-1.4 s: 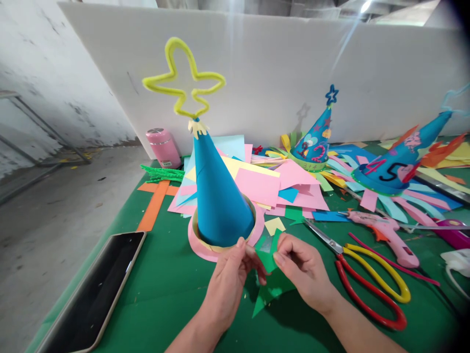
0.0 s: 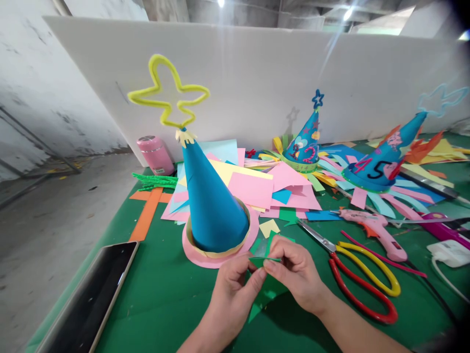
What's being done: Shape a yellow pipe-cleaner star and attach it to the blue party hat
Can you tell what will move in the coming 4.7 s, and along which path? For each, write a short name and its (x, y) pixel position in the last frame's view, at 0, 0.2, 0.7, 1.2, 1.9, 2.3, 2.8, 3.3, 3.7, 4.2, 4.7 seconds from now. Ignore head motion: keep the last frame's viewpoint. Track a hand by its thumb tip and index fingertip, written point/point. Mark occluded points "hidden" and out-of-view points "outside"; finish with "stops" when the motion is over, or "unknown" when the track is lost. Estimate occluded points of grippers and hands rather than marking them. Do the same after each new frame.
small green paper piece: (265, 259) (259, 258) (260, 259) (263, 264) (266, 259) (261, 267) (267, 279) (259, 253) (259, 256) (259, 259) (258, 255)
left hand: (265, 268)/(262, 284) (264, 267)/(261, 284) (260, 262)/(257, 277) (256, 258)/(261, 283) (269, 268)/(264, 288) (270, 278)/(256, 294) (271, 291)/(257, 298) (261, 260)/(258, 277) (255, 256)/(250, 271) (248, 252)/(253, 270) (266, 262)/(264, 281)
right hand: (266, 264)/(275, 276) (265, 259)/(270, 273) (265, 261)/(268, 271) (269, 257)/(278, 272) (266, 262)/(267, 265) (264, 265)/(273, 277) (264, 266)/(273, 276) (262, 258)/(265, 268) (265, 258)/(270, 271) (272, 250)/(281, 268) (268, 254)/(271, 262)

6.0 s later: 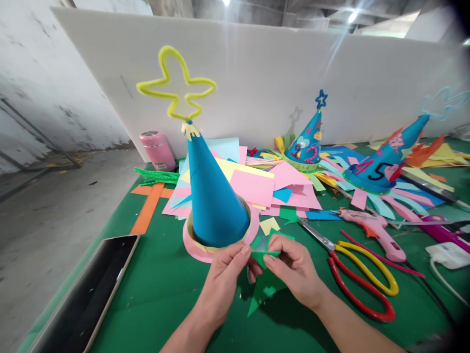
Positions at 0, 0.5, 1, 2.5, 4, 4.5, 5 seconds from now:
left hand: (250, 248)/(258, 266) (259, 253)/(255, 268) (261, 254)/(260, 267) (257, 264)/(259, 261) (257, 251)/(263, 276) (257, 253)/(263, 279) (260, 252)/(265, 272)
right hand: (267, 256)/(275, 267) (271, 248)/(277, 263) (274, 241)/(268, 259) (264, 254)/(270, 266) (265, 250)/(261, 251) (263, 254)/(257, 250) (267, 255)/(256, 244)

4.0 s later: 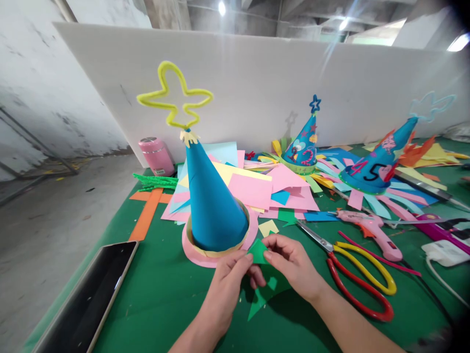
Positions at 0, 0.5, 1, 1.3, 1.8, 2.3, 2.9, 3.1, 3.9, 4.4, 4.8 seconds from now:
small green paper piece: (258, 252) (257, 255) (259, 256) (259, 258) (257, 258) (257, 261) (255, 260) (255, 260) (255, 256) (256, 260) (257, 263)
left hand: (256, 254)/(262, 279) (256, 256)/(262, 282) (259, 255)/(264, 275) (257, 257)/(265, 272) (253, 256)/(262, 273) (252, 257)/(261, 273) (252, 253)/(261, 266) (251, 254)/(260, 268) (252, 255)/(263, 267) (251, 256)/(259, 270) (251, 258)/(261, 274)
right hand: (264, 253)/(260, 254) (262, 257)/(256, 253) (265, 258)/(255, 248) (266, 257)/(255, 248) (265, 258)/(255, 248) (266, 260)/(253, 254) (268, 263)/(250, 254) (267, 263)/(250, 257) (263, 254)/(255, 249) (268, 258)/(255, 255) (270, 261)/(256, 261)

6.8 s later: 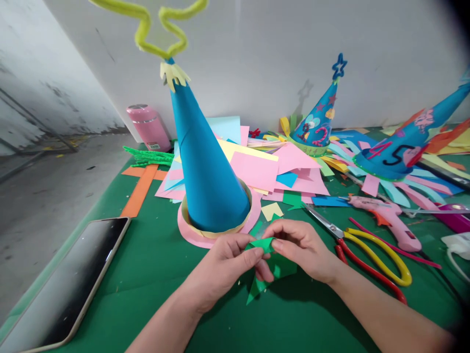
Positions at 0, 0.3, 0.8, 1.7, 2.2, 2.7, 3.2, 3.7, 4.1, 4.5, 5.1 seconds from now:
left hand: (265, 249)/(272, 262) (266, 249)/(271, 262) (262, 242)/(269, 260) (263, 244)/(267, 262) (264, 247)/(270, 257) (261, 244)/(265, 261) (259, 244)/(267, 262) (262, 247)/(268, 262) (261, 246)/(267, 270) (260, 247)/(268, 259) (265, 247)/(272, 255)
right hand: (273, 244)/(263, 244) (263, 242)/(266, 250) (262, 240)/(267, 250) (263, 242)/(267, 250) (267, 239)/(260, 240) (266, 242)/(254, 239) (270, 248)/(256, 247) (269, 246)/(259, 245) (269, 245)/(253, 240) (269, 249)/(254, 249) (265, 238)/(261, 243)

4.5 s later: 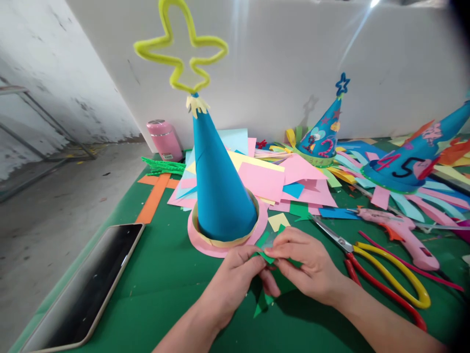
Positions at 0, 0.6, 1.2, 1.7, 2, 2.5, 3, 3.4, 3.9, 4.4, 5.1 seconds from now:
left hand: (268, 258)/(277, 270) (273, 258)/(281, 266) (265, 254)/(283, 262) (264, 253)/(282, 259) (262, 253)/(279, 259) (264, 242)/(278, 254) (268, 248)/(272, 263) (270, 254)/(276, 270) (271, 254)/(275, 272) (270, 255)/(276, 269) (267, 250)/(273, 272)
right hand: (277, 259)/(263, 259) (273, 248)/(269, 253) (271, 250)/(265, 249) (269, 249)/(263, 249) (269, 250)/(260, 247) (275, 247)/(263, 243) (278, 251)/(266, 248) (277, 253)/(265, 251) (273, 249)/(268, 256) (272, 253)/(267, 256) (272, 254)/(265, 256)

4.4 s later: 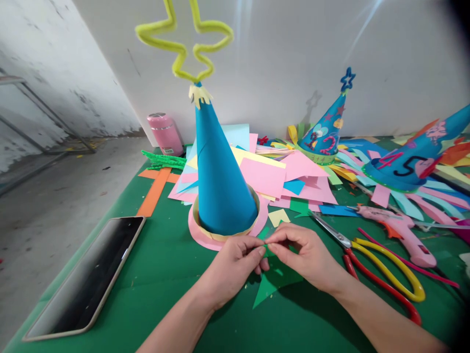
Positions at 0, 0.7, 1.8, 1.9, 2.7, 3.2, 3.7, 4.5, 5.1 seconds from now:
left hand: (270, 249)/(275, 262) (267, 243)/(273, 265) (266, 244)/(258, 266) (266, 244)/(260, 265) (265, 238)/(264, 264) (266, 241)/(262, 268) (268, 245)/(259, 269) (264, 235)/(268, 261) (277, 246)/(273, 252)
right hand: (273, 247)/(267, 250) (272, 247)/(265, 250) (269, 241)/(270, 253) (269, 240)/(271, 252) (273, 237)/(277, 250) (272, 239)/(285, 254) (269, 241)/(278, 255) (275, 236)/(288, 250) (273, 237)/(280, 252)

